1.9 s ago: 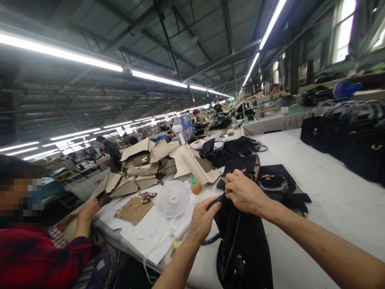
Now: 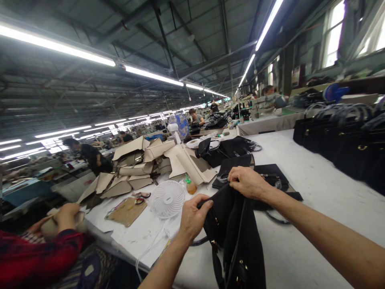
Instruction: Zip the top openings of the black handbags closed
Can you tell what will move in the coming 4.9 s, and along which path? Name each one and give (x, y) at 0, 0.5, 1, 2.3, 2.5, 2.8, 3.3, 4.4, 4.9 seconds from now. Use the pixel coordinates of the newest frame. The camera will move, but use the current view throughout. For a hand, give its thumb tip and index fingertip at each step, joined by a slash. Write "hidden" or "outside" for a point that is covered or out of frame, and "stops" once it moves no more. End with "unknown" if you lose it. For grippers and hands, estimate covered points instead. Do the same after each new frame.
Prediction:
black handbag with gold hardware: (235, 233) (233, 227) (234, 227) (237, 223) stops
left hand: (210, 202)/(212, 203) (221, 190)/(219, 194) (221, 191)/(219, 195) (236, 183)/(233, 187) (237, 183)/(234, 187) stops
right hand: (233, 183)/(234, 188) (240, 183)/(240, 187) (241, 178)/(240, 182) (246, 180)/(245, 185) (244, 177)/(244, 182) (244, 176)/(239, 178) (242, 177)/(241, 180) (243, 180)/(243, 184) (251, 171)/(250, 173)

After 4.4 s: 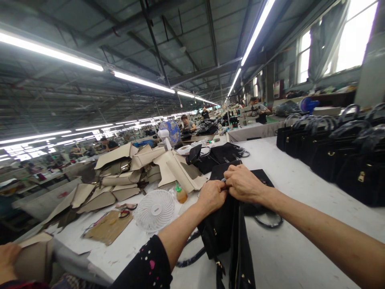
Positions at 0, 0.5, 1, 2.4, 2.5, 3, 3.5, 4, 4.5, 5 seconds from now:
black handbag with gold hardware: (228, 234) (228, 231) (226, 229) (226, 228) (225, 227) (225, 227) (226, 230) (240, 224) stops
left hand: (226, 191)/(227, 196) (228, 191)/(227, 194) (225, 190)/(227, 191) (226, 191)/(227, 192) (226, 191)/(226, 191) (222, 183)/(220, 188) (200, 187)/(198, 185) (210, 202)/(224, 193) (211, 195)/(216, 186) (219, 196)/(217, 190)
right hand: (233, 187)/(233, 191) (240, 178)/(238, 180) (314, 233)/(304, 237) (237, 182)/(235, 185) (237, 183)/(235, 186) (234, 184)/(230, 178) (242, 251)/(237, 199) (255, 209)/(243, 204) (256, 200)/(246, 195) (255, 201)/(246, 196)

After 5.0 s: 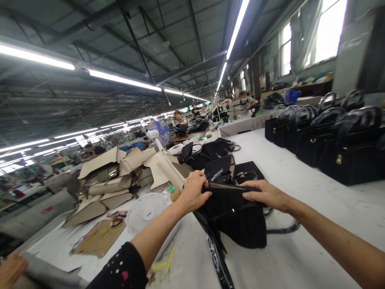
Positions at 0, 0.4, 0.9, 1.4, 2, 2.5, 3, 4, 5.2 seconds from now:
left hand: (211, 193)/(208, 188) (211, 185)/(210, 186) (211, 183)/(209, 185) (212, 182)/(209, 185) (209, 186)/(207, 185) (195, 189)/(200, 183) (198, 188)/(200, 185) (201, 185)/(201, 186) (202, 184)/(200, 185)
right hand: (245, 195)/(237, 191) (245, 190)/(240, 192) (244, 188)/(241, 191) (235, 184)/(235, 185) (218, 185)/(221, 186) (221, 184)/(224, 186) (221, 185)/(224, 188) (221, 184)/(224, 188) (213, 182)/(217, 185)

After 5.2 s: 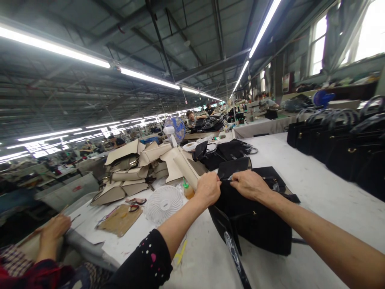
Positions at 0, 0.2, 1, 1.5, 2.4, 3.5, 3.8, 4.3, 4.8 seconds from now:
black handbag with gold hardware: (253, 218) (251, 216) (268, 227) (265, 227) (266, 233) (267, 231) stops
left hand: (220, 182)/(218, 183) (220, 183)/(218, 181) (214, 186)/(220, 178) (219, 189)/(222, 183) (215, 187)/(216, 183) (216, 188)/(218, 183) (216, 187)/(218, 183) (213, 186)/(213, 184) (219, 187)/(221, 185)
right hand: (232, 182)/(236, 186) (228, 183)/(229, 183) (244, 187)/(246, 191) (247, 184)/(242, 182) (231, 190)/(233, 191) (236, 186)/(236, 185) (233, 185)/(231, 184) (234, 187)/(230, 183) (236, 186)/(234, 186)

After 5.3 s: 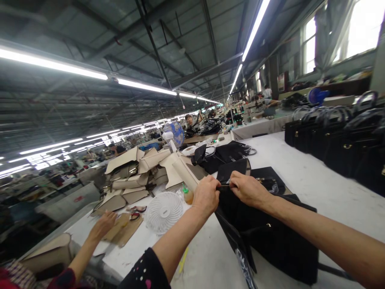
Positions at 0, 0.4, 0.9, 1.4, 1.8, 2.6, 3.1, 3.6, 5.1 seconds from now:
left hand: (218, 192)/(220, 189) (216, 191)/(218, 189) (214, 192)/(217, 188) (214, 189)/(216, 190) (213, 188)/(215, 190) (215, 191)/(216, 191) (216, 193)/(218, 194) (219, 197)/(221, 199) (220, 185)/(219, 189)
right hand: (234, 187)/(234, 190) (234, 188)/(232, 189) (234, 189)/(233, 192) (233, 191)/(228, 190) (236, 189)/(230, 188) (237, 188)/(231, 188) (236, 187)/(232, 187) (235, 193)/(227, 189) (237, 188)/(233, 182)

